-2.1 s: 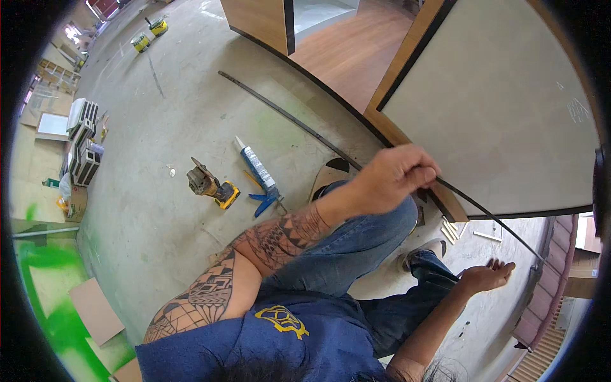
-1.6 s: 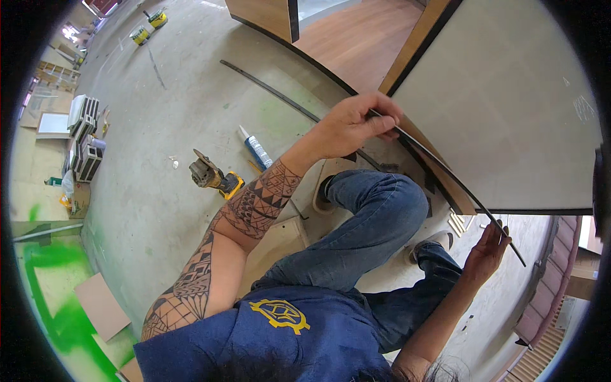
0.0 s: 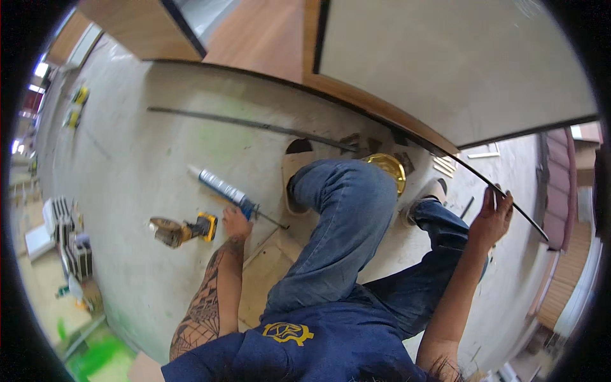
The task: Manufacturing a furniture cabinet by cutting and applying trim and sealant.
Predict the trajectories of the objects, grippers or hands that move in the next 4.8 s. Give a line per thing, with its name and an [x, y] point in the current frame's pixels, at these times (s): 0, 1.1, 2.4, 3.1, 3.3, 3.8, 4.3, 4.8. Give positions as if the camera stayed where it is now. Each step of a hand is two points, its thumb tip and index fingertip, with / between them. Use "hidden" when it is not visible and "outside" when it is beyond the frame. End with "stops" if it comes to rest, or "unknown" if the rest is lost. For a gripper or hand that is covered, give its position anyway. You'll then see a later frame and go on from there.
black trim strip: [482, 178] [412, 126] [396, 118] [399, 118] [398, 113] [419, 127] [453, 119] [475, 162]
left hand: [253, 223]/[237, 208] [251, 220]/[245, 212] [284, 178]/[281, 169] [276, 158]/[274, 149] [273, 145]/[271, 136] [266, 132]/[263, 122] [456, 63]/[447, 53] [417, 84]/[412, 95]
right hand: [509, 199]/[505, 191] [438, 136]/[434, 135] [414, 121]/[409, 127] [413, 119]/[406, 124] [411, 116]/[403, 121] [428, 127]/[425, 132] [443, 118]/[460, 115] [457, 158]/[475, 152]

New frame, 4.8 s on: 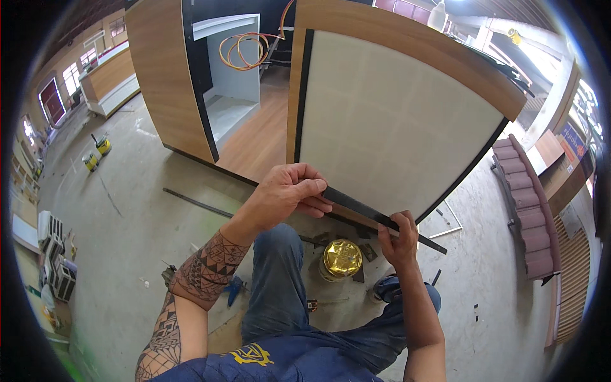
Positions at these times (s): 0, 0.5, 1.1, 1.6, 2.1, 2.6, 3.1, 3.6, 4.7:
black trim strip: [382, 220] [384, 230] [398, 240] [397, 239] [390, 228] [387, 231] [402, 223] [454, 234] [443, 249]
caulking gun with sealant tube: [235, 286] [235, 286] [235, 286] [235, 286] [235, 286] [235, 286] [235, 286] [220, 267] [205, 235]
left hand: [322, 180]/[324, 186] [332, 205]/[335, 215] [329, 219]/[330, 225] [329, 229]/[333, 231] [323, 215]/[326, 208] [323, 220]/[326, 214] [322, 209]/[317, 207] [242, 291]/[231, 287] [214, 255]/[208, 246]
right hand: [382, 226]/[392, 217] [390, 239]/[398, 229] [396, 247]/[404, 237] [399, 246]/[406, 236] [393, 234]/[402, 226] [391, 235]/[399, 228] [402, 227]/[409, 222] [507, 215]/[499, 216] [473, 245]/[469, 238]

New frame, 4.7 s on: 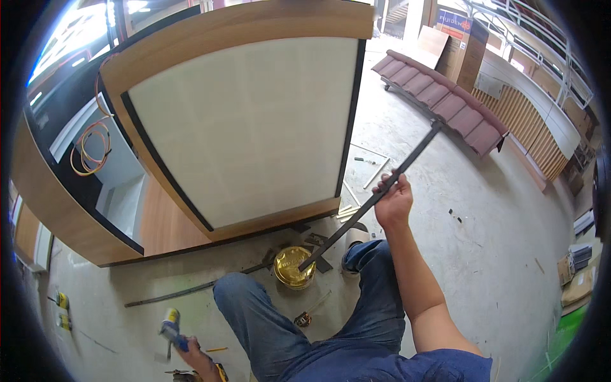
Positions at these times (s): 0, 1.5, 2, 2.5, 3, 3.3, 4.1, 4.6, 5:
black trim strip: [374, 199] [347, 217] [347, 216] [347, 216] [348, 216] [346, 216] [346, 220] [352, 217] [352, 218]
caulking gun with sealant tube: [172, 329] [319, 203] [323, 213] [316, 219] [307, 226] [317, 217] [306, 215] [291, 254] [290, 254]
left hand: [191, 342]/[182, 336] [267, 290]/[270, 263] [272, 297]/[274, 274] [265, 306]/[269, 281] [261, 312]/[265, 287] [265, 307]/[269, 281] [257, 312]/[259, 281] [249, 332]/[254, 307] [252, 329]/[258, 306]
right hand: [403, 175]/[394, 171] [357, 202]/[350, 200] [357, 203]/[350, 201] [359, 203]/[351, 200] [359, 202]/[353, 199] [357, 203]/[351, 201] [357, 204]/[350, 202] [366, 199]/[361, 197] [366, 202]/[362, 199]

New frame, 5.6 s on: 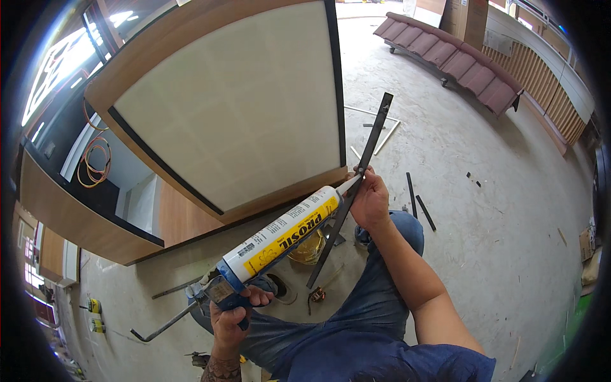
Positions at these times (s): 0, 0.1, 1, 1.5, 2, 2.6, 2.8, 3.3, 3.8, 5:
black trim strip: [352, 191] [354, 191] [388, 172] [391, 172] [387, 184] [385, 187] [385, 187] [385, 190] [385, 181] [267, 216]
caulking gun with sealant tube: [270, 243] [270, 244] [268, 267] [266, 270] [239, 292] [235, 299] [234, 299] [232, 297] [147, 290] [227, 307]
left hand: [242, 312]/[248, 292] [240, 314]/[247, 294] [237, 325]/[242, 310] [234, 327]/[240, 313] [209, 347]/[214, 335] [207, 351]/[212, 339] [208, 351]/[212, 339] [206, 347]/[212, 335] [127, 343]/[154, 327] [253, 311]/[240, 314]
right hand: [368, 171]/[362, 167] [370, 171]/[362, 168] [404, 162]/[394, 157] [407, 162]/[397, 157] [420, 161]/[409, 156] [421, 160]/[411, 156] [421, 161]/[411, 156] [425, 162]/[417, 159] [434, 152]/[424, 146] [274, 224]/[254, 220]

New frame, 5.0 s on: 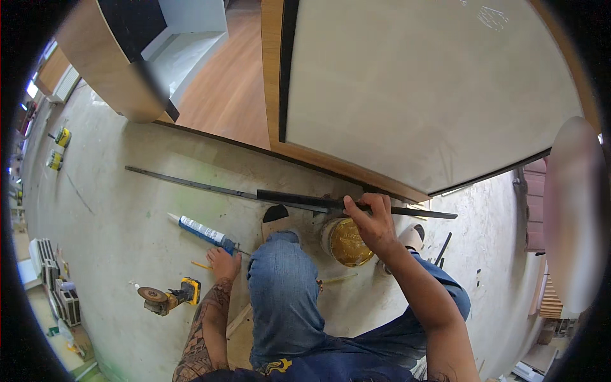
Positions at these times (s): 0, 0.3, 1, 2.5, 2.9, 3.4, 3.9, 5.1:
black trim strip: [358, 205] [372, 200] [385, 188] [365, 170] [366, 174] [367, 167] [358, 170] [362, 174]
left hand: [234, 253]/[218, 249] [270, 207]/[270, 213] [313, 139]/[310, 145] [290, 142]/[292, 145] [290, 144]/[290, 146] [293, 143]/[297, 145] [304, 147]/[304, 151] [299, 151]/[299, 152]
right hand: [355, 216]/[343, 202] [358, 207]/[347, 191] [357, 184]/[359, 167] [409, 188]/[408, 190] [409, 188]/[409, 191] [408, 186]/[409, 188] [413, 190]/[412, 191] [411, 191]/[410, 192]

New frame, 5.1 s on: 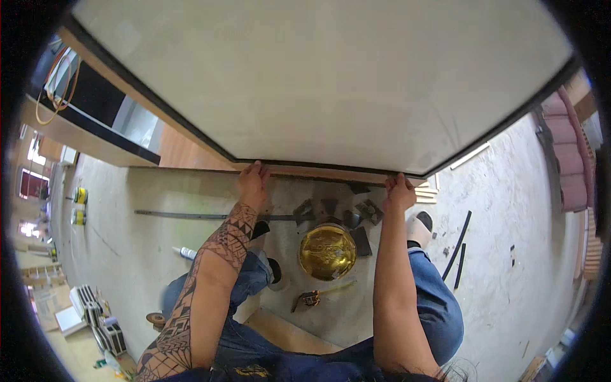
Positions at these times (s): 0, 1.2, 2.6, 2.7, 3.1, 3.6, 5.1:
black trim strip: [329, 167] [331, 168] [340, 164] [339, 162] [286, 159] [328, 156] [316, 154]
left hand: [255, 161]/[256, 162] [260, 163]/[263, 163] [329, 177]/[305, 166] [348, 169]/[319, 161] [328, 144]/[299, 134] [337, 152]/[304, 143] [258, 156]/[257, 152]
right hand: [397, 172]/[397, 172] [389, 174]/[389, 174] [384, 184]/[387, 181] [404, 184]/[408, 179] [481, 200]/[485, 182] [480, 208]/[476, 197] [484, 228]/[472, 212]

